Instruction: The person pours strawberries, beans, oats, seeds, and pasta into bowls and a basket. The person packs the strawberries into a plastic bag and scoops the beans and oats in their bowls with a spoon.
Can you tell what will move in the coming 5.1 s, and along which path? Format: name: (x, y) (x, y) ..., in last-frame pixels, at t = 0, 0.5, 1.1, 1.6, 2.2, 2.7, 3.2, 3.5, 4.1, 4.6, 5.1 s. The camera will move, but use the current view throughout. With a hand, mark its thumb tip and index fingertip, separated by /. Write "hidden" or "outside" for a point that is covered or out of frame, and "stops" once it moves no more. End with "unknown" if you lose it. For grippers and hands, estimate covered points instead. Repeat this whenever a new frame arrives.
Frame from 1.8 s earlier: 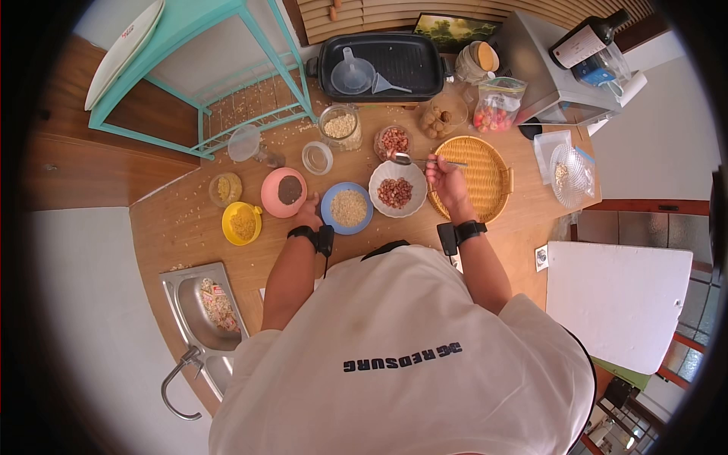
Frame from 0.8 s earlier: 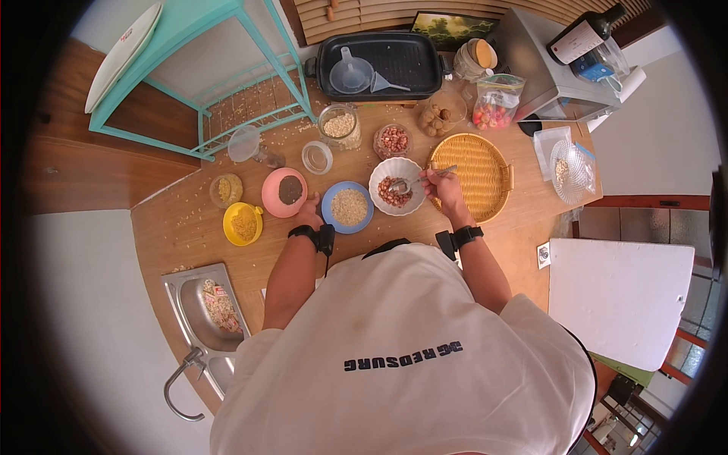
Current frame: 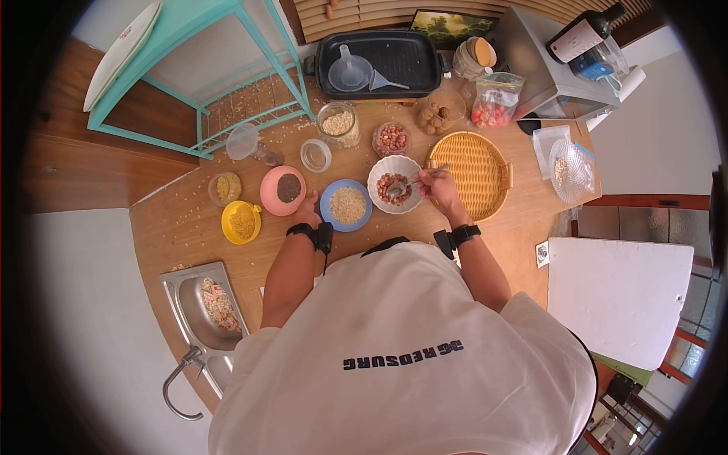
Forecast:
metal spoon: (417, 180) (413, 184) (419, 162) (418, 173) (418, 177) (422, 166) (415, 179) (414, 180) (419, 177) (422, 167) (419, 177)
right hand: (421, 171)/(414, 177) (417, 175)/(410, 181) (433, 155)/(423, 159) (420, 170)/(416, 172) (426, 170)/(417, 174) (434, 159)/(425, 162) (420, 171)/(413, 174) (415, 175)/(410, 177) (428, 169)/(419, 175) (429, 159)/(421, 163) (422, 170)/(415, 174)

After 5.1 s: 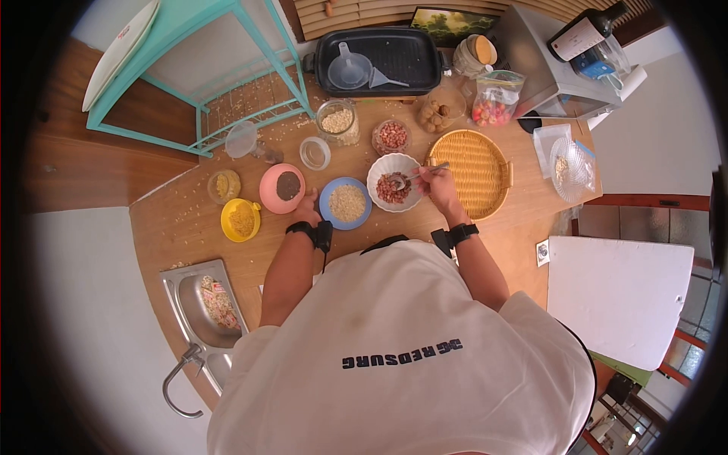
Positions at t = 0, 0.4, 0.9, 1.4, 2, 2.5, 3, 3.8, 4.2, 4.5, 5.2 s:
metal spoon: (419, 175) (420, 176) (422, 164) (418, 170) (420, 175) (423, 163) (421, 172) (423, 162) (422, 165) (419, 174) (424, 155)
left hand: (313, 186)/(319, 193) (313, 186)/(319, 193) (313, 185)/(319, 193) (313, 186)/(320, 193) (314, 185)/(315, 195) (312, 183)/(307, 193) (314, 183)/(304, 193) (312, 184)/(315, 192) stops
right hand: (422, 168)/(414, 172) (429, 168)/(421, 172) (437, 156)/(427, 158) (420, 166)/(416, 169) (427, 167)/(419, 172) (432, 156)/(425, 159) (422, 169)/(415, 173) (437, 155)/(428, 157) (426, 160)/(421, 163) (420, 169)/(415, 173) (438, 150)/(429, 151)

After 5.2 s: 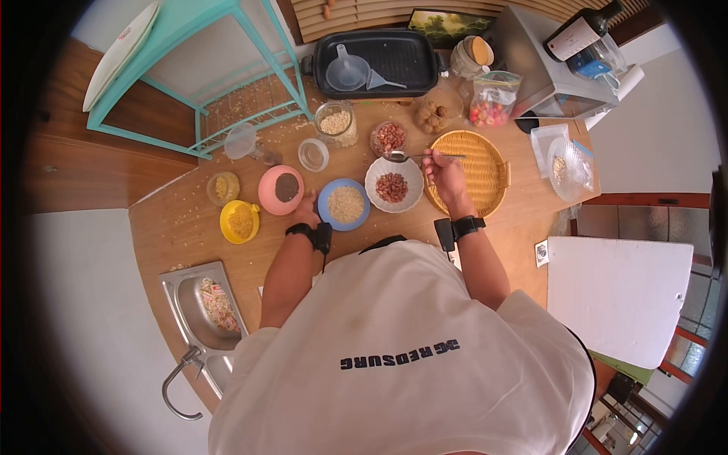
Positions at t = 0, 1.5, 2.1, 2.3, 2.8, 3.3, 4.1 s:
metal spoon: (422, 156) (420, 157) (417, 178) (421, 176) (421, 155) (419, 171) (421, 158)
right hand: (436, 150)/(426, 152) (435, 152)/(425, 152) (419, 173)/(413, 175) (429, 169)/(420, 172) (435, 150)/(423, 152) (423, 168)/(417, 170) (438, 154)/(427, 155)

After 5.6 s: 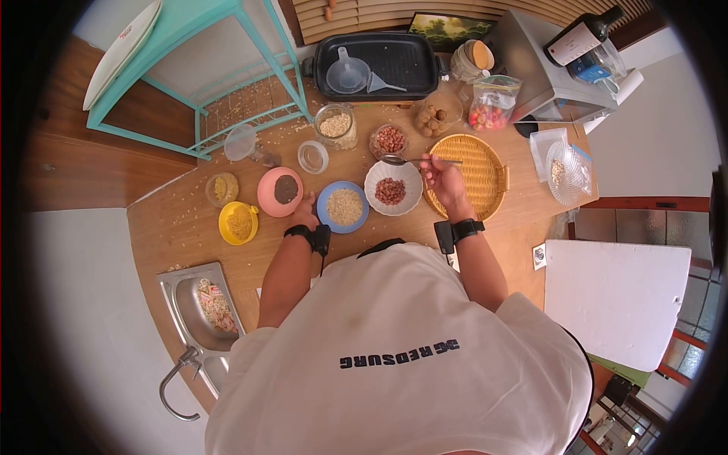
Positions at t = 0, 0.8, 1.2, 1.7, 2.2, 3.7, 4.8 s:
metal spoon: (419, 160) (417, 177) (422, 159) (418, 174) (414, 179) (416, 163) (412, 179)
right hand: (435, 156)/(424, 158) (426, 172)/(416, 174) (437, 156)/(426, 156) (422, 170)/(417, 171) (426, 173)/(415, 175) (434, 159)/(423, 159) (415, 173)/(410, 174)

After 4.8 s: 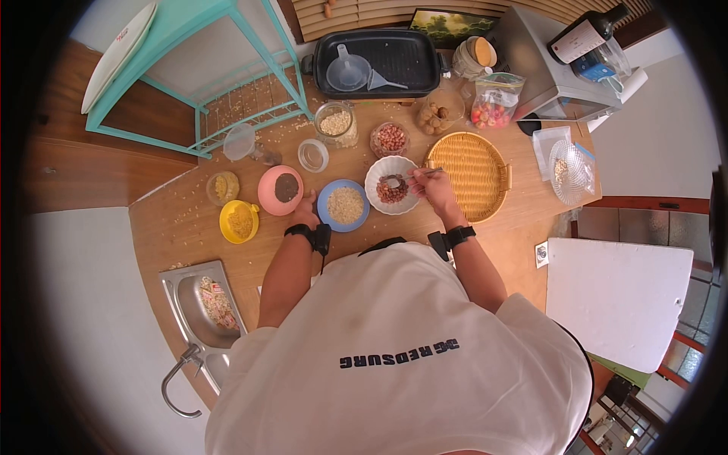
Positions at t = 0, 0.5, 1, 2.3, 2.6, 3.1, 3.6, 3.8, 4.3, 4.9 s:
metal spoon: (413, 177) (413, 180) (419, 163) (422, 168) (416, 178) (420, 175) (422, 161) (425, 169) (419, 181) (421, 164)
right hand: (416, 171)/(410, 173) (423, 172)/(412, 177) (434, 157)/(424, 158) (431, 162)/(423, 164) (419, 172)/(414, 174) (429, 168)/(419, 174) (439, 156)/(427, 157) (430, 164)/(422, 167) (426, 174)/(417, 178) (435, 156)/(424, 160)

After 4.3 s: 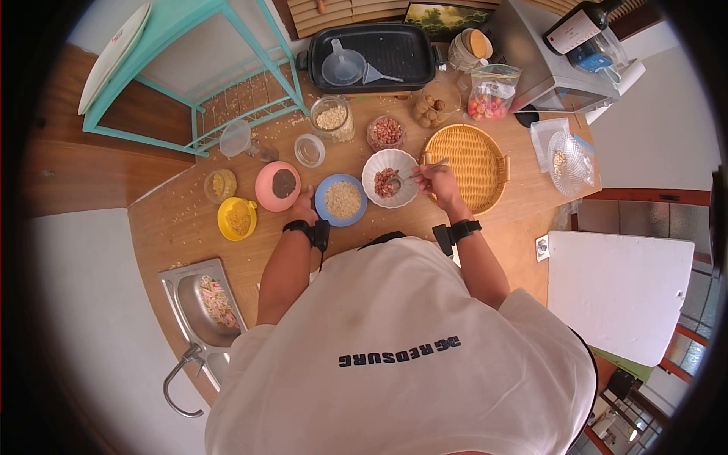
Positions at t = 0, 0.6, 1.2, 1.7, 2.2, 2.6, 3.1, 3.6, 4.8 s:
metal spoon: (416, 174) (418, 156) (415, 172) (415, 150) (412, 172) (415, 174) (420, 150) (411, 173) (415, 176)
right hand: (423, 166)/(415, 170) (432, 149)/(421, 152) (420, 164)/(412, 169) (431, 145)/(420, 146) (416, 165)/(409, 168) (422, 166)/(413, 171) (436, 145)/(426, 145) (414, 167)/(407, 171) (418, 169)/(411, 175)

